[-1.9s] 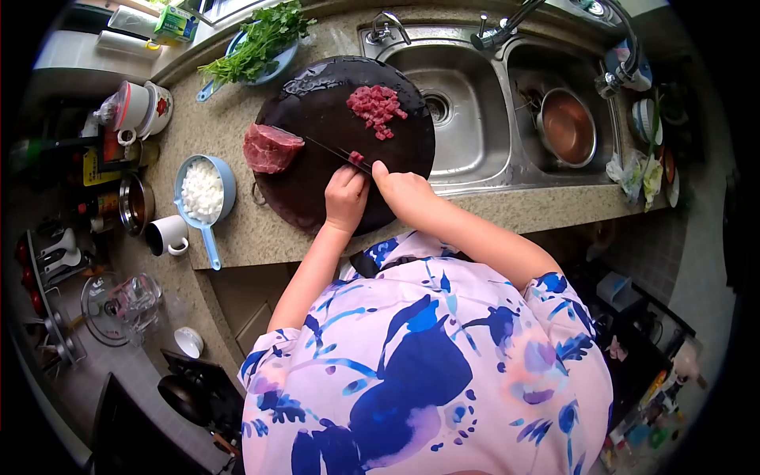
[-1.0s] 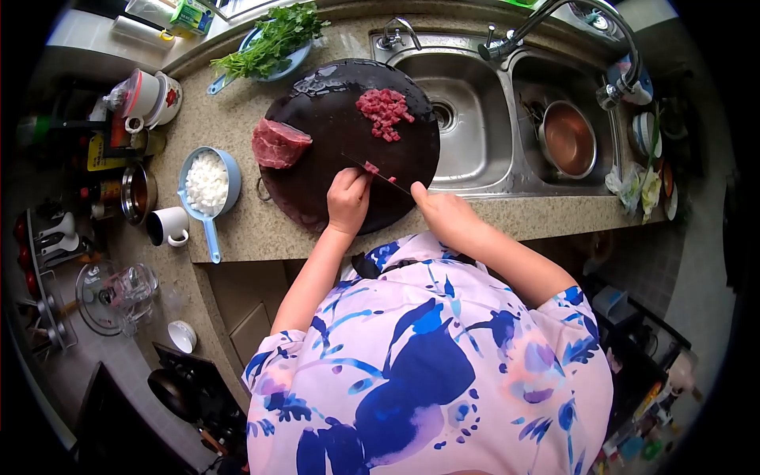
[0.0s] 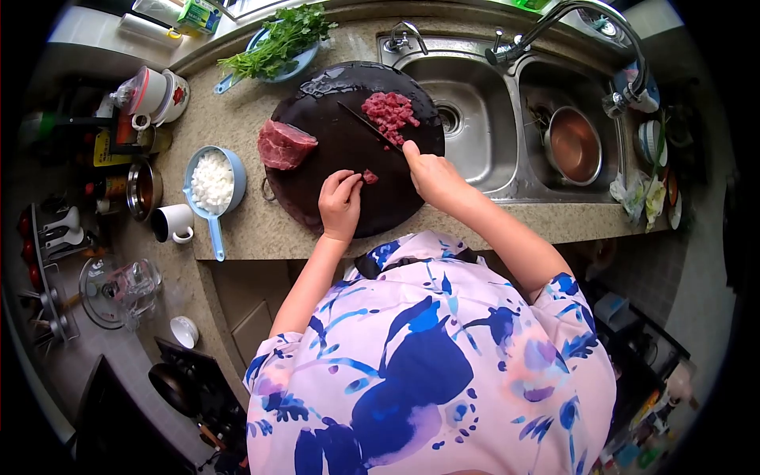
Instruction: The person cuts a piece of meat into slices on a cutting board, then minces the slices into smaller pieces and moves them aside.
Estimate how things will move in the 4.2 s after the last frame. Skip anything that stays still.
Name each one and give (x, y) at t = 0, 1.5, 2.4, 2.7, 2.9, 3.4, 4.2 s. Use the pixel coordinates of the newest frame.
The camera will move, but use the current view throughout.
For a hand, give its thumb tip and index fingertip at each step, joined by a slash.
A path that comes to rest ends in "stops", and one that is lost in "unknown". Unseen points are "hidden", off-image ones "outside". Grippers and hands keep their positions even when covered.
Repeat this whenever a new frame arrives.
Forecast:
black-bladed kitchen knife: (374, 128) (376, 138) (385, 148) (375, 113) (369, 101) (376, 132) (490, 159)
pile of diced meat: (389, 114) (390, 113) (390, 113) (386, 104) (385, 96) (388, 106) (388, 106)
left hand: (359, 183)/(358, 179) (368, 183)/(369, 180) (346, 160)/(345, 155) (361, 175)/(363, 169) (360, 177)/(362, 171) (339, 177)/(331, 166) (467, 187)/(454, 149)
right hand: (418, 172)/(413, 156) (415, 177)/(413, 164) (436, 168)/(429, 159) (424, 129)/(417, 119) (416, 123)/(409, 111) (428, 150)/(423, 133) (505, 195)/(510, 185)

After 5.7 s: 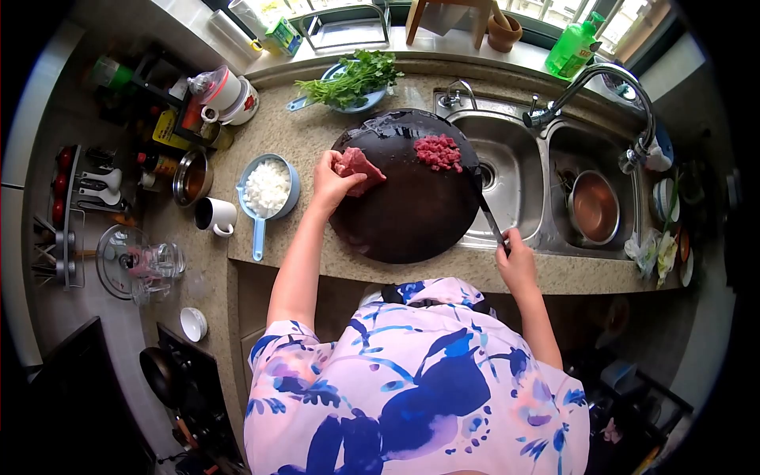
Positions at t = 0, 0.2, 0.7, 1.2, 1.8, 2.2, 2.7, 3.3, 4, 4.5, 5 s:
black-bladed kitchen knife: (486, 208) (473, 204) (452, 210) (426, 222) (407, 228) (405, 225) (403, 225) (395, 217) (403, 224) (402, 220) (393, 212)
large chunk of red meat: (357, 171) (363, 179) (393, 218) stops
left hand: (363, 177)/(342, 163) (369, 184)/(360, 177) (405, 248)/(409, 230) (410, 242)/(402, 219) (399, 234)/(398, 218) (402, 234)/(399, 216) (403, 236)/(400, 217) (405, 236)/(402, 215) (406, 233)/(408, 220) (406, 232)/(404, 216) (404, 235)/(401, 220)
right hand: (501, 245)/(506, 237) (490, 244)/(494, 235) (477, 245)/(479, 235) (461, 258)/(458, 244) (449, 266)/(441, 249) (446, 263)/(438, 245) (443, 265)/(439, 246) (433, 258)/(432, 244) (442, 257)/(440, 244) (440, 249)/(440, 240) (425, 239)/(425, 229)

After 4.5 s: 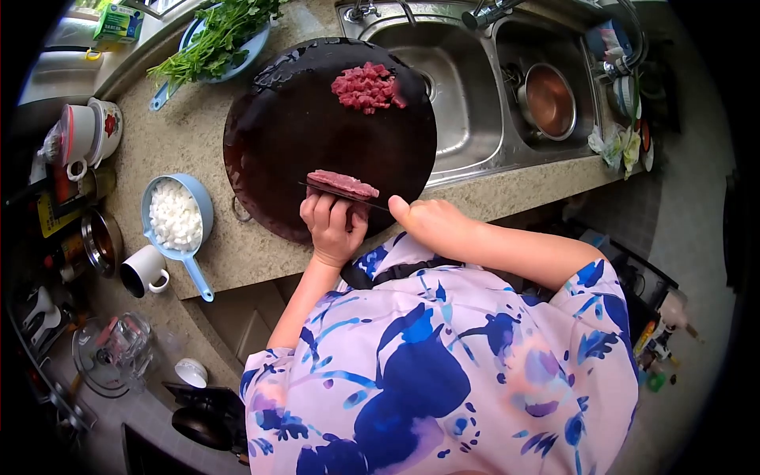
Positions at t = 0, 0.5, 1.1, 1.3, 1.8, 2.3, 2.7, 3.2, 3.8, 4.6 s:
black-bladed kitchen knife: (349, 198) (333, 190) (325, 185) (359, 193) (335, 151) (313, 177) (336, 184) (324, 184) (352, 216) (352, 213)
slice of red meat: hidden hidden (340, 184) (340, 184) (324, 153) (320, 146) stops
right hand: (408, 220)/(405, 208) (385, 211)/(381, 198) (382, 208)/(377, 195) (414, 216)/(410, 203) (404, 183)/(396, 168) (372, 191)/(367, 180) (402, 191)/(394, 181) (381, 197)/(376, 184) (426, 240)/(418, 229) (421, 240)/(415, 229)

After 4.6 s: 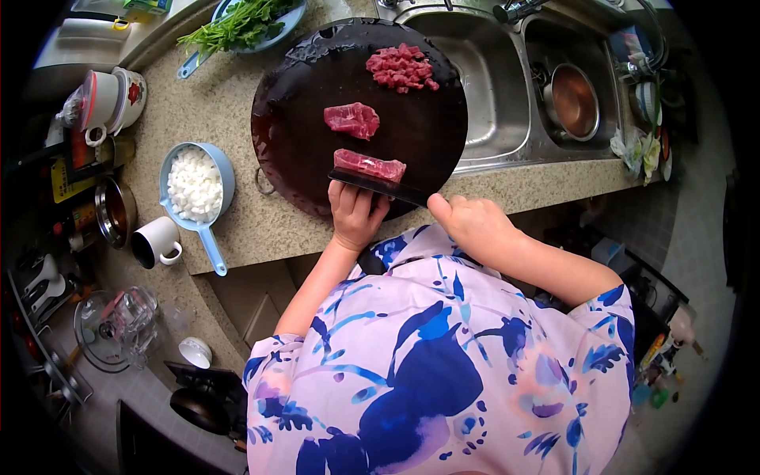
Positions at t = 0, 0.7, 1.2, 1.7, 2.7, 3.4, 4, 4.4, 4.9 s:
black-bladed kitchen knife: (382, 188) (375, 185) (362, 180) (363, 180) (336, 171) (355, 175) (328, 169) (338, 172) (384, 180)
right hand: (451, 220)/(445, 207) (442, 218)/(437, 204) (428, 216)/(422, 201) (424, 217)/(419, 202) (392, 204)/(391, 191) (409, 209)/(407, 196) (390, 200)/(388, 187) (398, 196)/(397, 183) (441, 208)/(440, 195)

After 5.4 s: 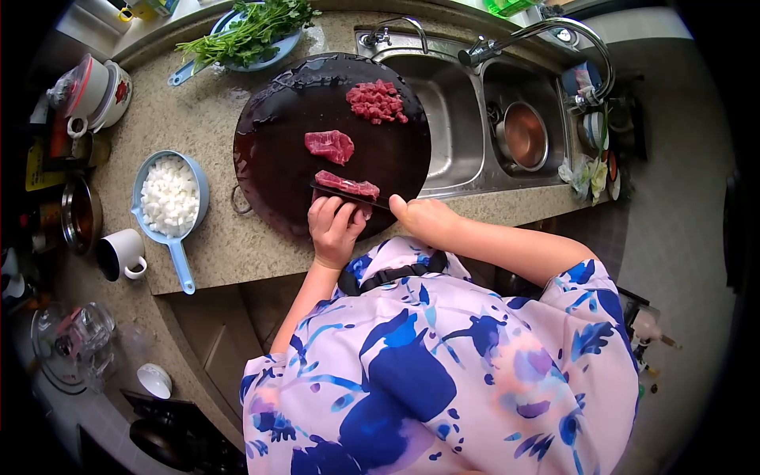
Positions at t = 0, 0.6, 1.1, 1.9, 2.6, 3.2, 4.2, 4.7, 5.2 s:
black-bladed kitchen knife: (354, 197) (330, 191) (339, 181) (316, 185) (348, 175) (357, 212) (354, 213) (354, 213) (332, 208)
slice of red meat: (347, 185) (347, 185) (346, 170) (338, 156) stops
right hand: (402, 219)/(401, 205) (382, 209)/(378, 195) (397, 189)/(391, 178) (367, 203)/(366, 190) (406, 191)/(401, 182) (419, 236)/(413, 227) (413, 239)/(409, 229) (412, 237)/(407, 227) (392, 236)/(387, 222)

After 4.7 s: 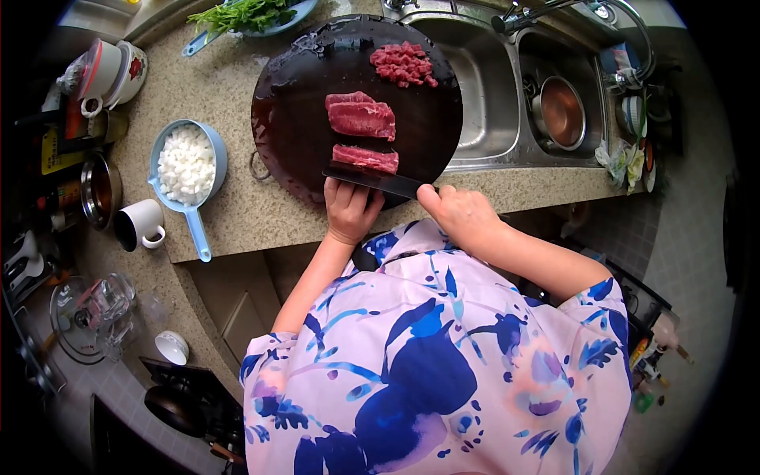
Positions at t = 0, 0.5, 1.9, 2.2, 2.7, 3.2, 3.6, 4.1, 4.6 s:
black-bladed kitchen knife: (376, 180) (353, 175) (377, 178) (324, 162) (346, 168) (372, 171) (373, 172) (384, 170) (388, 169)
right hand: (439, 209)/(434, 198) (417, 207)/(412, 192) (431, 209)/(430, 195) (382, 190)/(380, 176) (405, 191)/(401, 177) (428, 198)/(424, 183) (427, 195)/(423, 180) (440, 197)/(436, 183) (443, 195)/(437, 179)

